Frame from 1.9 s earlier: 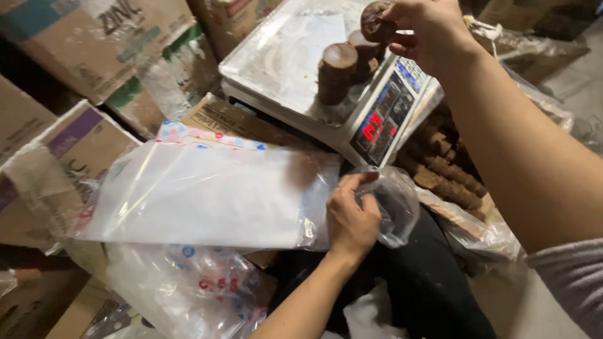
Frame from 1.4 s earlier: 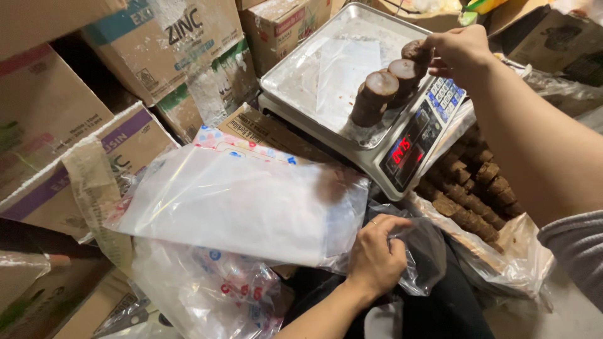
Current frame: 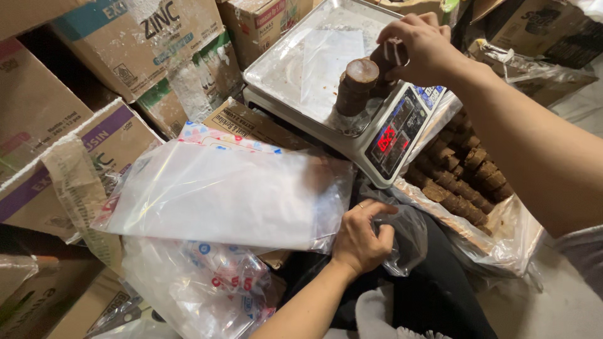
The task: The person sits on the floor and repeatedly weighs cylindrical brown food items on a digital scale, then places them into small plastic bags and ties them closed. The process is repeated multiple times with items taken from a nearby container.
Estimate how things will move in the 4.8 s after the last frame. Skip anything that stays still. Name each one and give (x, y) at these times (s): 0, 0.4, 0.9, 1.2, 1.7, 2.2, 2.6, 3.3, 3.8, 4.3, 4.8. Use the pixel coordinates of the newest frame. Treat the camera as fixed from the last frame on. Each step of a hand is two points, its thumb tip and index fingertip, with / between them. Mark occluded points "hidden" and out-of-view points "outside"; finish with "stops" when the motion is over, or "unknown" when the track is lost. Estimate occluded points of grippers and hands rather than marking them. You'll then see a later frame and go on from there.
small clear plastic bag: (403, 235) (402, 236) (401, 235) (401, 236) (400, 236) (400, 236) (401, 238) (402, 238) (415, 208) (416, 191) (431, 183)
brown sugar disc: (362, 73) (362, 73) (384, 37) (384, 45) (384, 45) (384, 45) (384, 45) (384, 45) hidden hidden hidden
short stack of brown sugar discs: hidden hidden (352, 85) (352, 85) (375, 24) (381, 31) (392, 39) (392, 39) (392, 39) hidden hidden
brown sugar disc: hidden hidden hidden hidden (348, 93) (348, 93) (350, 96) (440, 70) (492, 162) hidden hidden
left hand: (383, 225)/(394, 212) (388, 224)/(394, 210) (386, 223)/(393, 210) (384, 223)/(391, 210) (384, 223)/(391, 210) (382, 223)/(390, 210) (383, 225)/(391, 211) (383, 223)/(392, 212) (389, 193)/(399, 181) (387, 179)/(409, 175) (401, 169)/(424, 167)
right hand: (392, 82)/(381, 43) (382, 93)/(354, 48) (385, 56)/(385, 21) (377, 76)/(357, 35) (380, 49)/(373, 11) (369, 63)/(361, 25) (363, 114)/(338, 85) (450, 75)/(448, 45) (495, 161)/(500, 148) (444, 208)/(443, 202) (480, 186)/(495, 166)

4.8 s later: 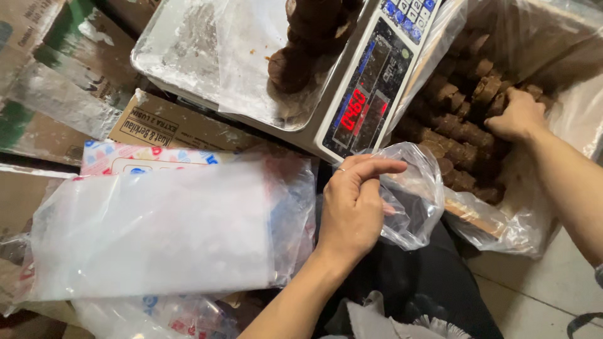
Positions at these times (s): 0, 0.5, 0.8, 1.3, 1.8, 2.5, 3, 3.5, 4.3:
small clear plastic bag: (413, 196) (421, 187) (419, 181) (418, 185) (418, 192) (416, 196) (416, 201) (408, 195) (404, 201)
left hand: (369, 178)/(401, 169) (379, 169)/(409, 162) (378, 165)/(407, 156) (376, 169)/(405, 159) (377, 171)/(407, 163) (376, 176)/(405, 165) (374, 180)/(404, 170) (366, 178)/(395, 168) (362, 189)/(394, 172)
right hand: (490, 121)/(510, 91) (508, 106)/(514, 85) (498, 103)/(512, 78) (496, 99)/(524, 74) (490, 101)/(524, 75) (491, 115)/(505, 94) (490, 89)/(497, 78) (459, 76)/(486, 56) (493, 74)/(480, 69)

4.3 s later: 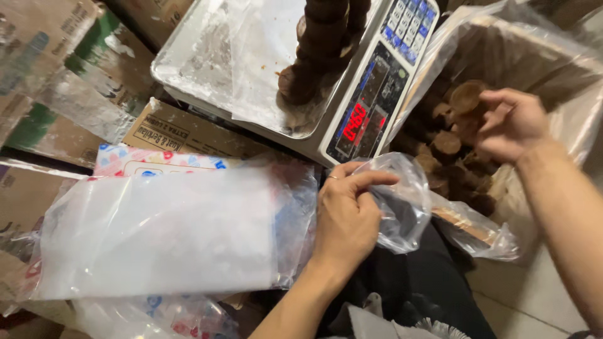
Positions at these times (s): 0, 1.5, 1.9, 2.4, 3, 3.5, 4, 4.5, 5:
small clear plastic bag: (401, 202) (356, 264) (368, 268) (366, 271) (360, 272) (356, 274) (330, 266) (331, 275) (331, 280)
short stack of brown sugar discs: hidden outside outside outside outside outside (244, 69) (246, 78) (246, 78)
brown sugar disc: (467, 98) (292, 93) stops
wide pale-topped brown sugar disc: hidden hidden hidden hidden hidden hidden (293, 63) (293, 63) (317, 39)
left hand: (363, 191)/(393, 176) (319, 243)/(331, 224) (332, 245)/(344, 228) (331, 247)/(342, 231) (324, 246)/(337, 231) (317, 249)/(329, 233) (294, 245)/(304, 227) (296, 250)/(306, 233) (296, 253)/(309, 237)
right hand: (482, 94)/(470, 90) (395, 105)/(420, 63) (494, 160)/(515, 137) (433, 124)/(445, 99) (312, 42)/outside (301, 30)/outside (240, 101)/(238, 46) (299, 44)/(338, 16) (315, 48)/(354, 37)

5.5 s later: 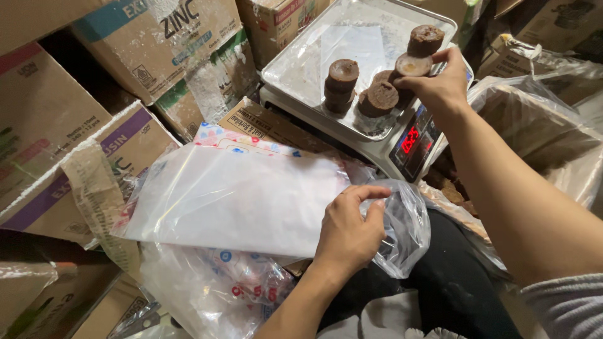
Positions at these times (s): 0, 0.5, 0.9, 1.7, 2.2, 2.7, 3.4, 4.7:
small clear plastic bag: (403, 228) (414, 230) (412, 231) (412, 224) (414, 221) (421, 227) (416, 197) (420, 230)
brown sugar disc: (382, 96) (382, 96) (382, 96) (382, 96) (382, 96) (380, 100) (414, 82) (419, 175)
wide pale-topped brown sugar disc: (413, 67) (401, 64) (391, 75) (386, 86) (386, 86) (386, 84) (446, 61) (377, 90)
left hand: (379, 201)/(383, 195) (390, 201)/(395, 194) (388, 204)/(393, 198) (388, 198)/(393, 194) (393, 196)/(398, 192) (396, 199)/(400, 193) (403, 165)/(390, 149) (433, 196)/(410, 156)
right hand: (399, 84)/(432, 60) (391, 81)/(422, 53) (384, 99)/(404, 66) (401, 97)/(407, 72) (405, 96)/(415, 77) (375, 118)/(380, 66) (441, 79)/(427, 48) (428, 190)/(423, 158)

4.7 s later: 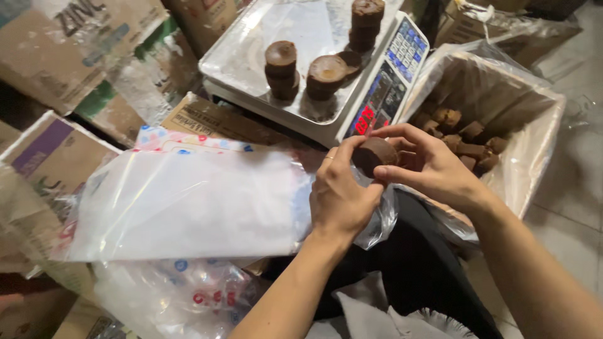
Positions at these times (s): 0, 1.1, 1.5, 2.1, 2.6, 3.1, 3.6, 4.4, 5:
small clear plastic bag: (377, 215) (422, 179) (429, 180) (434, 178) (434, 176) (434, 175) (427, 186) (384, 191) (393, 186)
brown sugar disc: (373, 155) (468, 160) hidden hidden hidden hidden hidden hidden hidden
small brown sugar disc: hidden hidden hidden hidden hidden (461, 75) (420, 20) (335, 58) (335, 58)
left hand: (387, 178)/(360, 137) (414, 149)/(424, 143) (429, 152)/(441, 147) (430, 147)/(440, 143) (428, 145)/(439, 140) (427, 144)/(439, 139) (420, 157)/(428, 144) (356, 174)/(361, 154) (367, 193)/(380, 170)
right hand: (382, 172)/(375, 137) (460, 159)/(464, 150) (481, 143)/(496, 129) (462, 115)/(468, 96) (435, 95)/(458, 95) (448, 86)/(465, 72) (405, 48)/(415, 16) (388, 156)/(379, 145) (415, 208)/(398, 155)

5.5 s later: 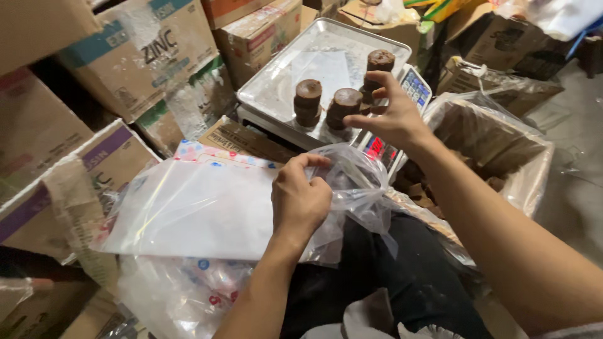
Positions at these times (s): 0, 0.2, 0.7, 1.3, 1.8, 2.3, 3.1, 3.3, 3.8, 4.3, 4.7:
small clear plastic bag: (358, 188) (340, 184) (325, 188) (337, 167) (353, 195) (332, 183) (322, 188) (325, 187) (335, 200) (338, 191) (331, 186)
short stack of brown sugar discs: (307, 101) (307, 101) (307, 101) (307, 101) (307, 101) (307, 101) (299, 97) (306, 87) (337, 150) (315, 169) (308, 168)
wide pale-topped brown sugar disc: (343, 110) (339, 109) (337, 110) (341, 88) (335, 159) (330, 187) (319, 187) (323, 188) (329, 187) (335, 185) (330, 185)
small brown sugar disc: (347, 99) (343, 95) (342, 98) (358, 72) (335, 151) hidden hidden hidden hidden hidden hidden
left hand: (312, 180)/(324, 163) (292, 181)/(306, 164) (276, 186)/(287, 165) (299, 158)/(299, 142) (326, 180)/(335, 154) (310, 186)/(314, 150) (296, 185)/(299, 154) (299, 179)/(300, 153) (317, 177)/(317, 148) (309, 180)/(311, 148) (307, 175)/(303, 152)
right hand: (347, 124)/(368, 78) (330, 126)/(350, 77) (327, 119)/(346, 86) (340, 121)/(343, 64) (338, 186)/(314, 137) (325, 142)/(314, 110) (291, 115)/(299, 74) (293, 105)/(303, 67) (320, 178)/(326, 129) (346, 113)/(351, 96) (347, 116)/(361, 85)

